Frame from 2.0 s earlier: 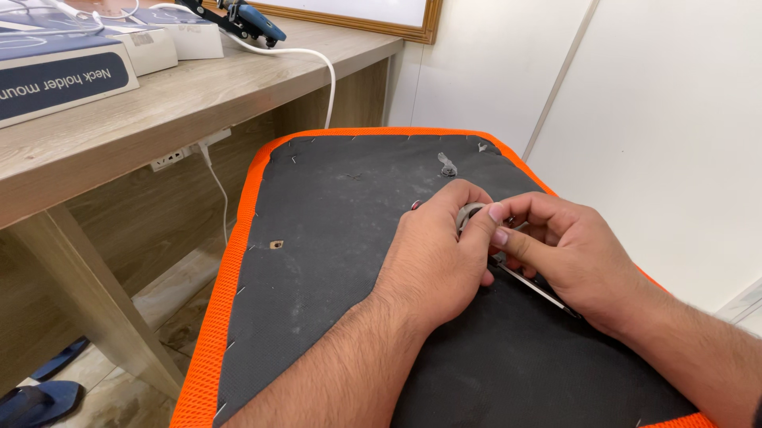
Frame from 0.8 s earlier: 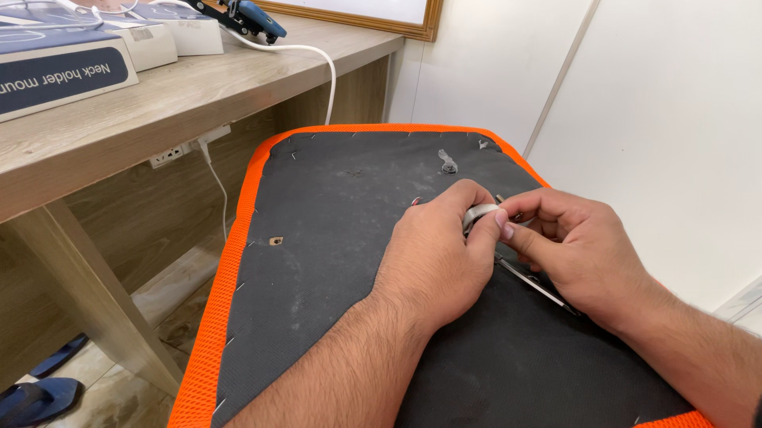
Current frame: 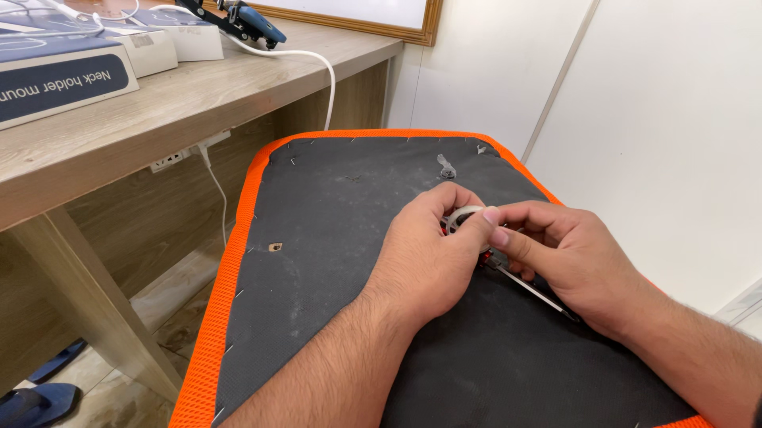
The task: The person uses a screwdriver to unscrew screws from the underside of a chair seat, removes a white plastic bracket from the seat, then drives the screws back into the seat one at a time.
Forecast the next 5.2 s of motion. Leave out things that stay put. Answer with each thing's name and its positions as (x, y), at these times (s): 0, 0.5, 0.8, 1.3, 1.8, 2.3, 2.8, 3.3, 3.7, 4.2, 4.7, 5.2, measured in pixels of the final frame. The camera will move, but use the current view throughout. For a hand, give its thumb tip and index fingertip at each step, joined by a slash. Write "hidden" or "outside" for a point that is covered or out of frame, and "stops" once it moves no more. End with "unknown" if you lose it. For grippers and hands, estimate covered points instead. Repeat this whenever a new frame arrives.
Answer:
white round plastic bracket: (469, 219) (464, 222) (479, 211) (488, 222) (445, 200) (357, 170) (171, 79) (133, 92) stops
long metal screw: hidden hidden hidden (497, 209) (501, 216) (506, 223) (501, 223) (507, 220) (536, 218) (565, 216) (582, 221) (565, 217)
left hand: (492, 214)/(485, 225) (489, 209)/(487, 218) (478, 206)/(451, 186) (479, 205)/(458, 208) (450, 204)/(449, 189) (359, 184)/(359, 162) (174, 96)/(171, 84) (350, 173)/(340, 155) (513, 283)/(488, 245) (490, 278)/(480, 249) stops
right hand: (496, 232)/(477, 224) (496, 238)/(479, 233) (503, 223)/(495, 213) (507, 219)/(488, 219) (503, 223)/(485, 214) (489, 227)/(485, 224) (487, 230)/(483, 227) (496, 230)/(483, 215) (555, 192)/(536, 187) (591, 206)/(565, 212) (612, 212)/(587, 213) (577, 207)/(560, 218)

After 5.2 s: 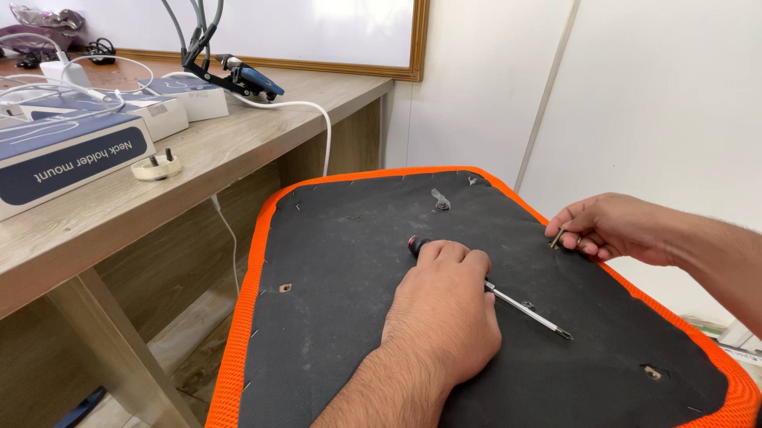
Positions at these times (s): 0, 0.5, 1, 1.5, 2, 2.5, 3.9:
right hand: (566, 227)/(552, 239) (561, 224)/(553, 240) (556, 220)/(557, 242) (554, 224)/(557, 241) (538, 238)/(557, 251) (546, 243)/(572, 256) (544, 232)/(550, 240)

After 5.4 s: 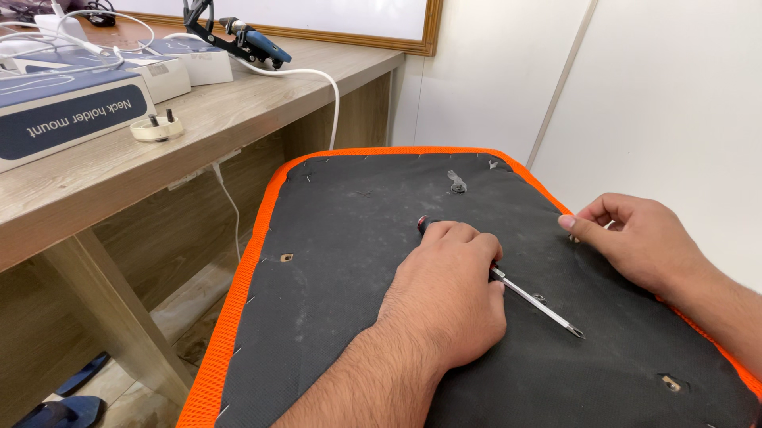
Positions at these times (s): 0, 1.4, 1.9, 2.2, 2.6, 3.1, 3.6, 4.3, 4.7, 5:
red and black screwdriver: (492, 269) (487, 249) (694, 160) (660, 159) (662, 153) (642, 146) (603, 135) (619, 136) (612, 133) (624, 138)
left hand: (493, 289)/(488, 260) (483, 265)/(480, 235) (504, 283)/(474, 240) (501, 287)/(474, 250) (500, 288)/(473, 254) stops
right hand: (565, 225)/(581, 240) (522, 271)/(516, 284) (629, 177)/(614, 184) (601, 191)/(590, 195) (602, 190)/(592, 192) (595, 192)/(582, 196) (568, 199)/(579, 213) (580, 187)/(570, 190) (580, 185)/(570, 189) (576, 187)/(568, 179)

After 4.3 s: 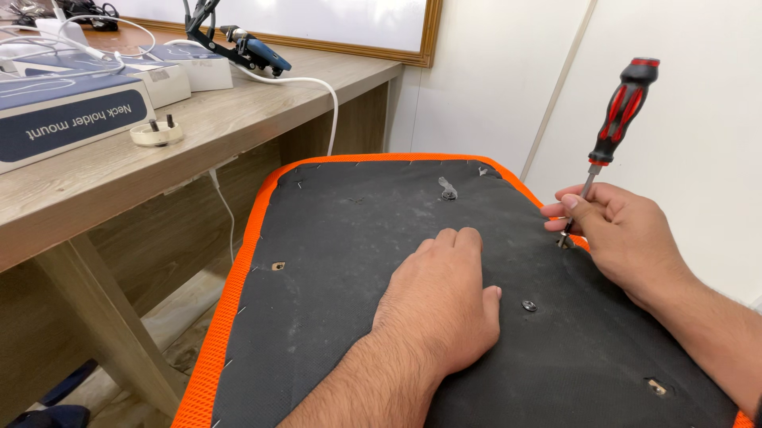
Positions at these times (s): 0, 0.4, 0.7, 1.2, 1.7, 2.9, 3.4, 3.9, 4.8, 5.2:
red and black screwdriver: (602, 151) (595, 148) (607, 153) (567, 151) (623, 158) (598, 156) (572, 160) (594, 157) (600, 154) (603, 157)

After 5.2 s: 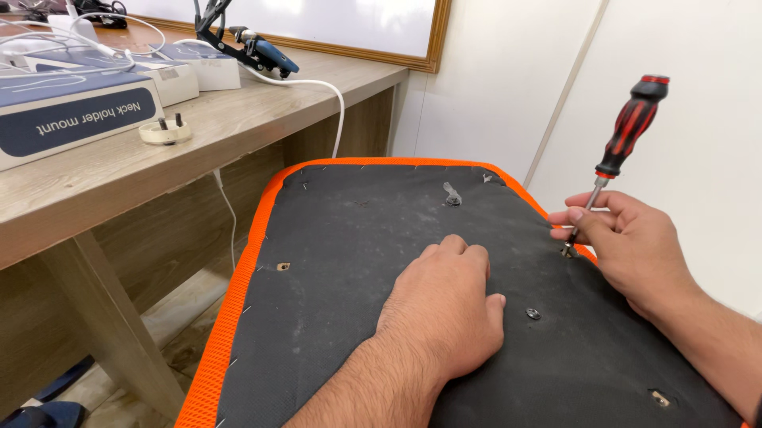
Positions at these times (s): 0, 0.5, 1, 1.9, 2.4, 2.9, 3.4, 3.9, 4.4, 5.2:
red and black screwdriver: (612, 162) (596, 157) (604, 159) (591, 160) (603, 161) (627, 168) (622, 163) (624, 164) (609, 160) (616, 162)

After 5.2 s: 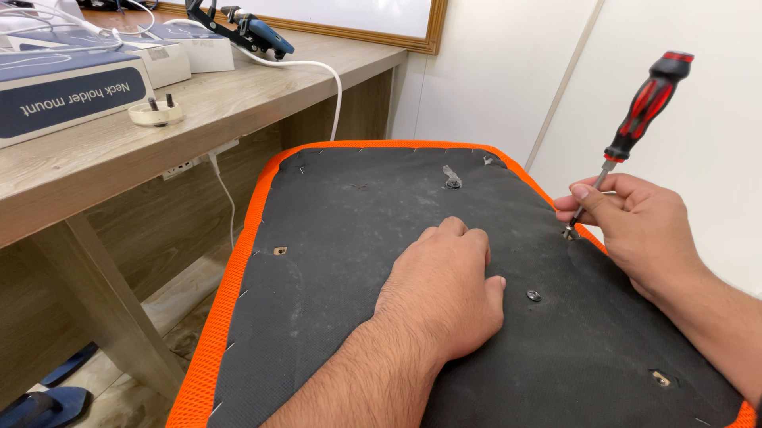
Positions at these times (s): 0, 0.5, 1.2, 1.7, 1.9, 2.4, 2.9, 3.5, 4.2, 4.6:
red and black screwdriver: (621, 144) (615, 143) (642, 136) (471, 225) (444, 225) (463, 255) stops
left hand: (495, 285)/(474, 266) (494, 286)/(474, 267) (496, 282)/(473, 252) (515, 238)/(456, 190) (467, 199)/(447, 221) (486, 252)/(469, 251) (488, 258)/(468, 253) stops
right hand: (582, 187)/(572, 193) (582, 188)/(567, 186) (593, 180)/(585, 181) (505, 266)/(495, 261) (542, 254)/(511, 233) (571, 228)/(559, 225) (560, 228)/(563, 231) (561, 234)/(568, 240) (563, 233)/(572, 238) (563, 232)/(561, 226)

